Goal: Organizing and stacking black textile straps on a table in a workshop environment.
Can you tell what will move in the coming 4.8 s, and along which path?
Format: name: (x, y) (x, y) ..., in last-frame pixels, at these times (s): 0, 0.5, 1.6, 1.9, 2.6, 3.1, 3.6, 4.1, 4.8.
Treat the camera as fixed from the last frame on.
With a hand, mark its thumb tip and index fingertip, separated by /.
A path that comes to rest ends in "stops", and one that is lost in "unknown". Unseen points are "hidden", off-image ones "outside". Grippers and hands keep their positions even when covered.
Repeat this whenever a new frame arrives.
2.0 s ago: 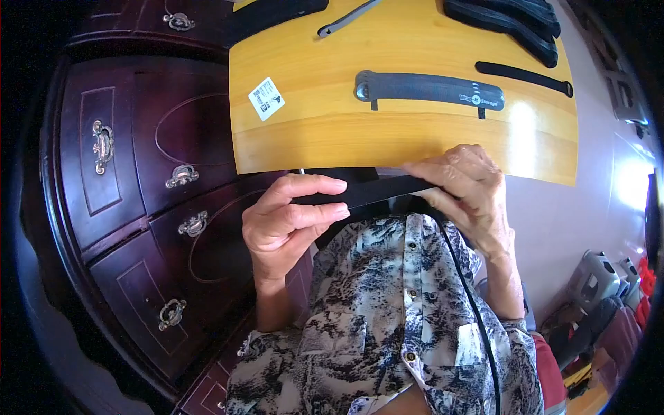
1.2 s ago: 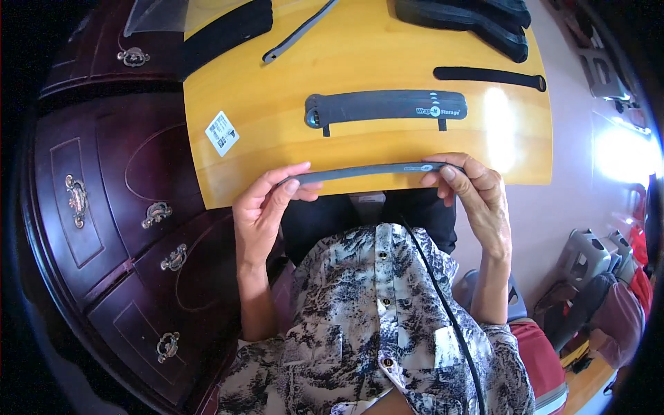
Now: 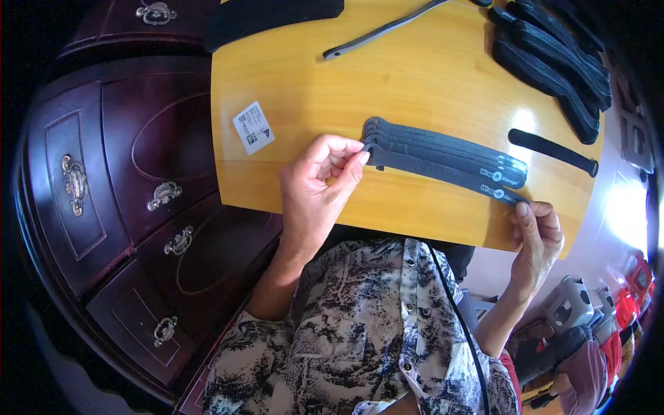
grey-black hook-and-loop strap: (556, 149) (556, 149) (556, 149) (556, 149) (556, 149) (556, 149) (556, 149) (556, 149) (567, 269)
left hand: (363, 158)/(359, 149) (366, 156)/(361, 152) (360, 153)/(350, 153) (359, 153)/(350, 153) (356, 154)/(348, 151) (359, 149)/(352, 151) (408, 178)/(413, 165) (402, 166)/(406, 153) (488, 284)/(524, 241)
right hand: (523, 204)/(524, 209) (526, 198)/(525, 207) (519, 193)/(518, 197) (515, 191)/(515, 199) (512, 190)/(514, 199) (515, 185)/(524, 189) (450, 181)/(461, 182) (510, 169)/(517, 155) (576, 265)/(578, 266)

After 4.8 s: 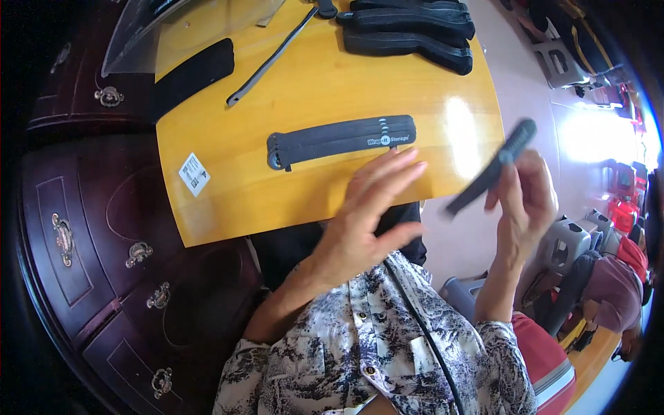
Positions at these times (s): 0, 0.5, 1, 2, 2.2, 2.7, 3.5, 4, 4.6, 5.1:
grey-black hook-and-loop strap: (492, 172) (418, 203) (356, 180) (350, 164) stops
left hand: (421, 227)/(425, 167) (357, 237)/(364, 223) (288, 194)/(281, 181) (280, 177)/(274, 169) (280, 176)/(273, 170) (280, 176)/(273, 172) (277, 173)/(269, 170) stops
right hand: (500, 165)/(505, 165) (469, 177)/(464, 169) (428, 171)/(421, 165) (434, 160)/(433, 162) (435, 158)/(435, 161) (435, 160)/(436, 165) (431, 152)/(433, 157) (427, 152)/(429, 157) unknown

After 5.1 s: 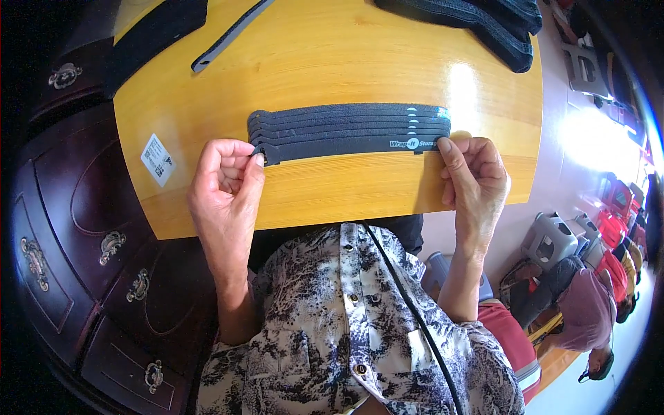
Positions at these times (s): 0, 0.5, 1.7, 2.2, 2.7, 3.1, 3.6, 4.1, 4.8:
grey-black hook-and-loop strap: (351, 145) (348, 133) (347, 121) stops
thin bunch of grey straps: (278, 9) (278, 9) (278, 9) (282, 45) (295, 57) (329, 53) (316, 48) (310, 47) (325, 41)
left hand: (258, 156)/(249, 152) (260, 149)/(251, 143) (234, 74)/(218, 61) (250, 114)/(234, 108) (296, 145)/(294, 130) (323, 140)/(322, 127) (318, 134)/(315, 122) (317, 127)/(310, 114) (336, 127)/(324, 109)
right hand: (446, 143)/(449, 151) (446, 128)/(454, 138) (422, 109)/(431, 127) (292, 118)/(293, 106) (324, 141)/(325, 127) (353, 142)/(353, 129) (344, 134)/(349, 118) (337, 130)/(347, 110) (348, 114)/(361, 114)

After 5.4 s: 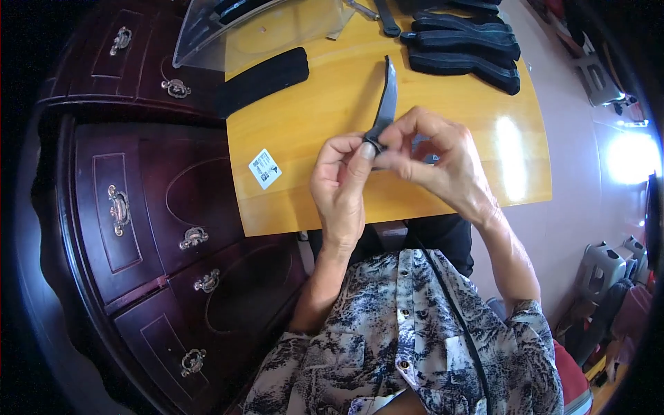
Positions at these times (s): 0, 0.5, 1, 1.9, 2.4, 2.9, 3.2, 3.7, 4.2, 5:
thin bunch of grey straps: (387, 102) (372, 92) (421, 140) (344, 92) (333, 100) stops
grey-black hook-and-loop strap: hidden hidden (446, 34) (516, 208) (381, 205) (390, 209) (404, 198) (411, 190) (406, 187) (406, 180)
left hand: (368, 150)/(369, 142) (360, 137)/(366, 129) (388, 205)/(386, 199) (302, 128)/(301, 120) (404, 217)/(395, 184) (357, 209)/(361, 196) (347, 204)/(352, 194) (339, 202)/(341, 193) (340, 200)/(337, 192) (343, 184)/(335, 184)
right hand: (383, 164)/(397, 147) (377, 146)/(366, 123) outside (524, 134)/(514, 117) (408, 193)/(397, 171) (416, 218)/(421, 214) (458, 201)/(456, 196) (477, 187)/(477, 186) (481, 182)/(482, 187) (485, 175)/(488, 183)

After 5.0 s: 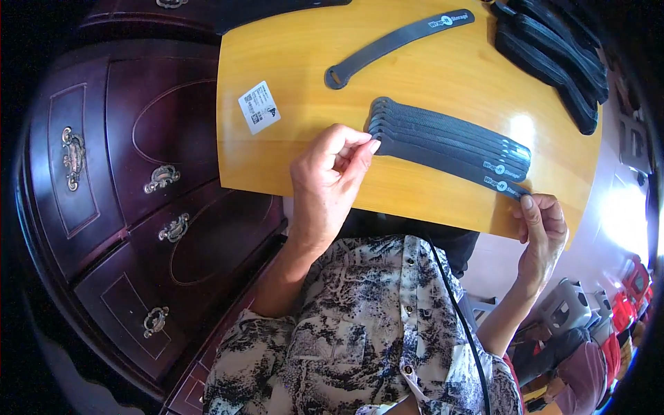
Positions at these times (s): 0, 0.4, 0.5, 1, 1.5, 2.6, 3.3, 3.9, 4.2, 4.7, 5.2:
thin bunch of grey straps: (394, 39) (394, 39) (394, 39) (394, 39) (394, 39) (394, 39) (394, 39) (394, 39) (394, 39) (397, 45) (418, 77)
grey-black hook-and-loop strap: (450, 166) (450, 166) (449, 166) (448, 162) (450, 161) (454, 161) (452, 156) (443, 149) stops
left hand: (373, 145)/(364, 142) (372, 143)/(366, 144) (372, 144)/(365, 146) (372, 144)/(360, 149) (374, 142)/(362, 149) (369, 141)/(355, 153) (378, 135)/(364, 140) (414, 152)/(412, 144) (401, 138)/(400, 133) (359, 97)/(340, 68) (374, 142)/(367, 115)
right hand: (528, 196)/(527, 203) (527, 194)/(526, 201) (527, 193)/(526, 200) (528, 192)/(525, 198) (526, 189)/(524, 195) (521, 184)/(521, 194) (520, 173)/(528, 181) (456, 153)/(464, 160) (456, 148)/(465, 162) (409, 128)/(415, 121) (403, 142)/(408, 128)

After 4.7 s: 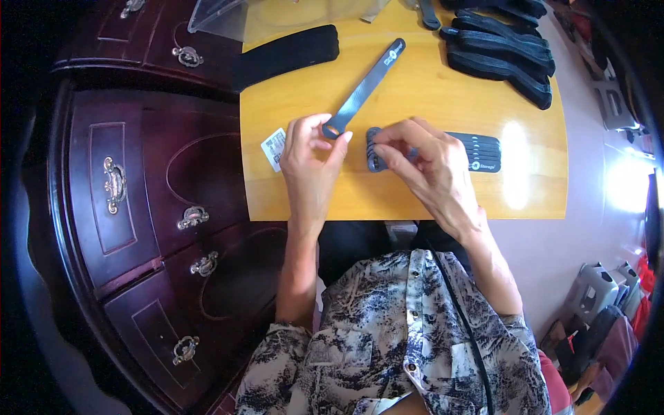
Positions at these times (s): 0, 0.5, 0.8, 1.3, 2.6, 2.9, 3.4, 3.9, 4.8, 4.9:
thin bunch of grey straps: (364, 89) (374, 112) (380, 111) (396, 113) (397, 103) (389, 106) (375, 111) (371, 110) (355, 108) (371, 92)
left hand: (345, 138)/(326, 116) (356, 168)/(347, 149) (374, 170)/(372, 157) (392, 167)/(390, 157) (398, 144)/(396, 137) (395, 147)/(395, 139) (384, 146)/(382, 142) (373, 148)/(369, 155) (315, 158)/(324, 160) (327, 132)/(333, 137)
right hand: (382, 153)/(388, 147) (375, 162)/(378, 151) (395, 166)/(395, 154) (412, 167)/(412, 156) (413, 148)/(419, 135) (410, 149)/(416, 138) (401, 149)/(403, 142) (382, 161)/(392, 147) (613, 91)/(610, 85) (644, 172)/(644, 165)

